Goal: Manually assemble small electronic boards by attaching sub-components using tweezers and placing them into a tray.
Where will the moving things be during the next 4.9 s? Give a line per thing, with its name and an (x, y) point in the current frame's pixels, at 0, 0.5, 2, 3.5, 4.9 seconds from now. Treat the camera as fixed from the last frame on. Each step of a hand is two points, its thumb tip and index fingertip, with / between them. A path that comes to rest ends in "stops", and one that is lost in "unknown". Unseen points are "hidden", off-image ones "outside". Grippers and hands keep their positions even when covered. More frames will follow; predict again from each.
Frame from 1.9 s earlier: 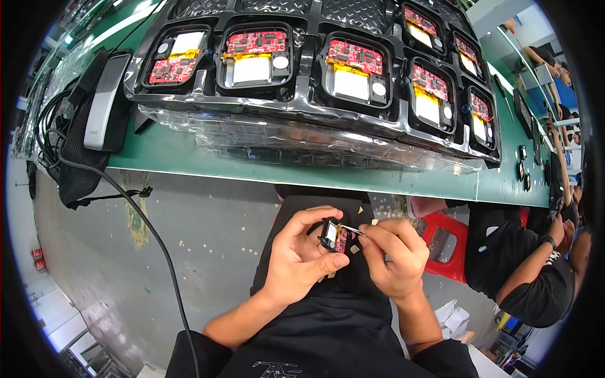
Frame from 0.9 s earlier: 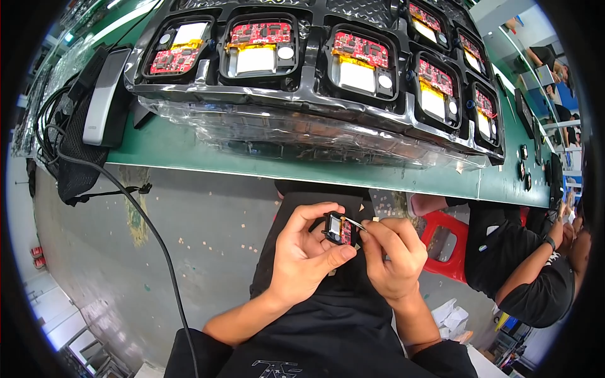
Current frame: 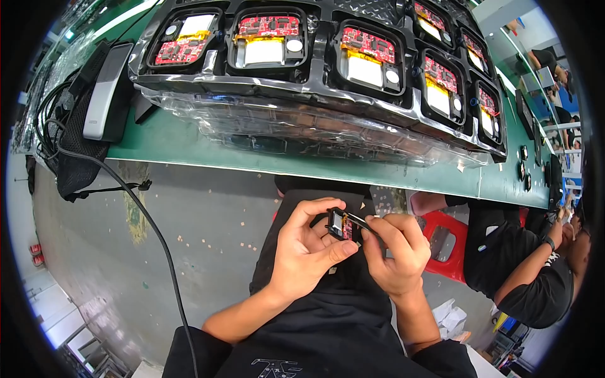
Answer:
metal tweezers: (359, 221) (358, 222) (380, 16) hidden hidden
black watch case with red circuit board: (343, 226) (342, 227) outside outside outside
black watch case with red circuit board: hidden hidden hidden (523, 156) (444, 217)
left hand: (352, 248)/(336, 205) (351, 248)/(336, 207) (370, 247)/(369, 216) (354, 231)/(350, 209) (386, 258)/(387, 229)
right hand: (367, 229)/(371, 219) (365, 230)/(369, 221) (412, 24)/(393, 2) (520, 156)/(526, 150) (431, 237)/(451, 219)

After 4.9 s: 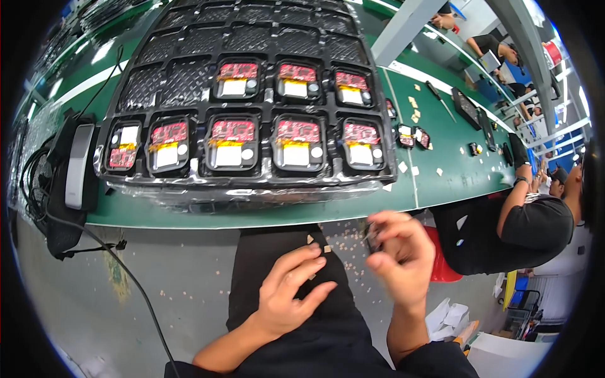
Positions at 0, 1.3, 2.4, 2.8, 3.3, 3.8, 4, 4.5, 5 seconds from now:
metal tweezers: hidden (299, 255) (296, 255) (305, 286) (275, 309) (243, 271) (245, 265) stops
black watch case with red circuit board: (373, 236) (276, 262) (279, 260) (297, 286) (257, 291) (211, 278) (215, 280) (222, 281) (224, 280)
left hand: (332, 282)/(320, 258) (284, 282)/(266, 238) (288, 282)/(270, 240) (304, 288)/(279, 267) (277, 294)/(236, 298) (224, 305)/(193, 249) (218, 310)/(200, 248) (229, 311)/(204, 251) (230, 310)/(207, 250)
right hand: (364, 256)/(381, 237) (307, 259)/(306, 251) (308, 259)/(305, 253) (286, 304)/(296, 275) (261, 303)/(257, 284) (254, 279)/(239, 258) (261, 274)/(248, 259) (267, 274)/(252, 263) (270, 273)/(253, 263)

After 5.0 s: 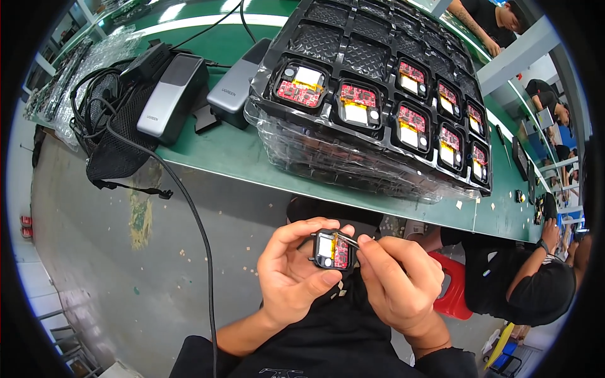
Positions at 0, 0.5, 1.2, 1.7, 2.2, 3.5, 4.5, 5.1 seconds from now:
metal tweezers: (352, 241) (352, 239) (355, 239) (356, 239) (355, 241) (380, 64) hidden (440, 287)
black watch case with red circuit board: (333, 250) (335, 248) (340, 248) (341, 247) (341, 252) hidden (345, 51) (345, 51)
left hand: (336, 281)/(314, 218) (340, 279)/(318, 217) (347, 275)/(324, 222) (349, 273)/(328, 224) (349, 278)/(331, 227) (372, 283)/(357, 255) (355, 266)/(349, 243) (386, 262)/(394, 244)
right hand: (366, 253)/(365, 239) (366, 252)/(367, 239) (364, 251)/(368, 237) (365, 249)/(370, 236) (371, 253)/(371, 240) (415, 90)/(413, 73) (447, 191)/(458, 177) (412, 280)/(436, 256)

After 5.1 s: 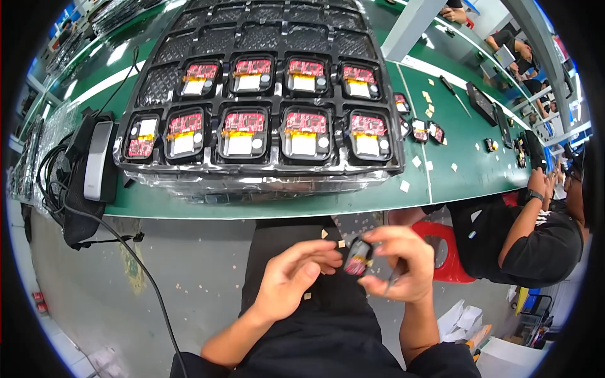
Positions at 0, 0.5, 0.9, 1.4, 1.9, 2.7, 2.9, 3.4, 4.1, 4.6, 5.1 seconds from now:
metal tweezers: (392, 282) (326, 255) (327, 254) (319, 252) (313, 251) (313, 250) (312, 249) (310, 246) (310, 246) (310, 250) (312, 252)
black watch case with red circuit board: (357, 257) (303, 259) (306, 259) (301, 259) (300, 258) (302, 256) (302, 255) (301, 251) (300, 252) (299, 255) (299, 257)
left hand: (318, 265)/(331, 242) (291, 273)/(295, 233) (309, 280)/(299, 239) (303, 275)/(296, 239) (291, 270)/(288, 237) (290, 268)/(290, 235) (290, 266)/(290, 234) (292, 263)/(287, 234) (291, 262)/(288, 232) (285, 262)/(286, 232) (292, 269)/(289, 236)
right hand: (357, 278)/(377, 249) (326, 268)/(327, 245) (339, 261)/(325, 246) (337, 262)/(324, 249) (322, 256)/(319, 247) (320, 255)/(317, 248) (320, 254)/(317, 247) (318, 253)/(316, 244) (324, 253)/(317, 244) (321, 256)/(315, 246) (320, 259)/(317, 248)

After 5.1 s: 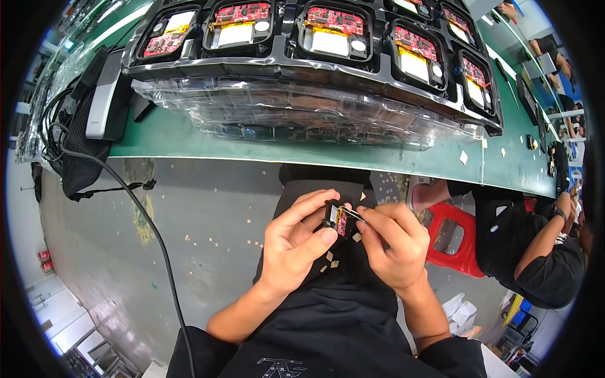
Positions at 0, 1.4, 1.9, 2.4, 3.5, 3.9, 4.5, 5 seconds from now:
metal tweezers: (354, 215) hidden hidden hidden hidden (370, 217) (353, 210) (353, 212)
black watch case with red circuit board: (337, 219) (172, 159) (217, 14) (204, 21) outside outside outside hidden
black watch case with red circuit board: hidden hidden (481, 102) (478, 101) (374, 250) (330, 214) (333, 214) (337, 217)
left hand: (332, 234)/(332, 193) (187, 227)/(54, 116) (191, 18)/outside (190, 7)/(178, 1) (357, 232)/(381, 234) (322, 230)/(338, 190) (335, 238)/(331, 189) (339, 241)/(332, 193)
right hand: (362, 224)/(363, 211) (465, 141)/(472, 110) (461, 128)/(469, 110) (460, 126)/(469, 111) (381, 266)/(402, 242) (363, 233)/(366, 205) (360, 218)/(364, 209) (360, 220)/(363, 211)

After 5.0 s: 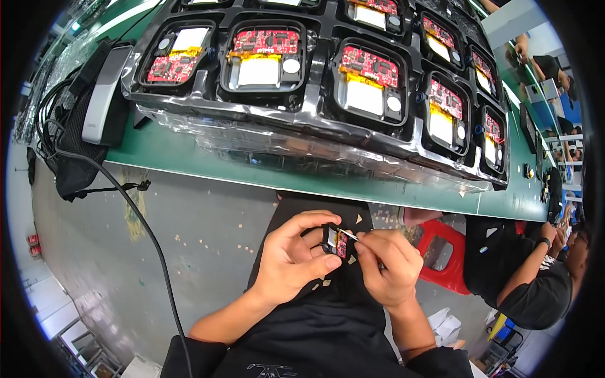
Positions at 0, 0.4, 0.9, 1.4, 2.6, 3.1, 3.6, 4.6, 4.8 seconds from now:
left hand: (337, 264)/(333, 218) (337, 264)/(333, 215) (337, 265)/(332, 219) (336, 262)/(331, 221) (320, 247)/(324, 215) (331, 258)/(327, 215) stops

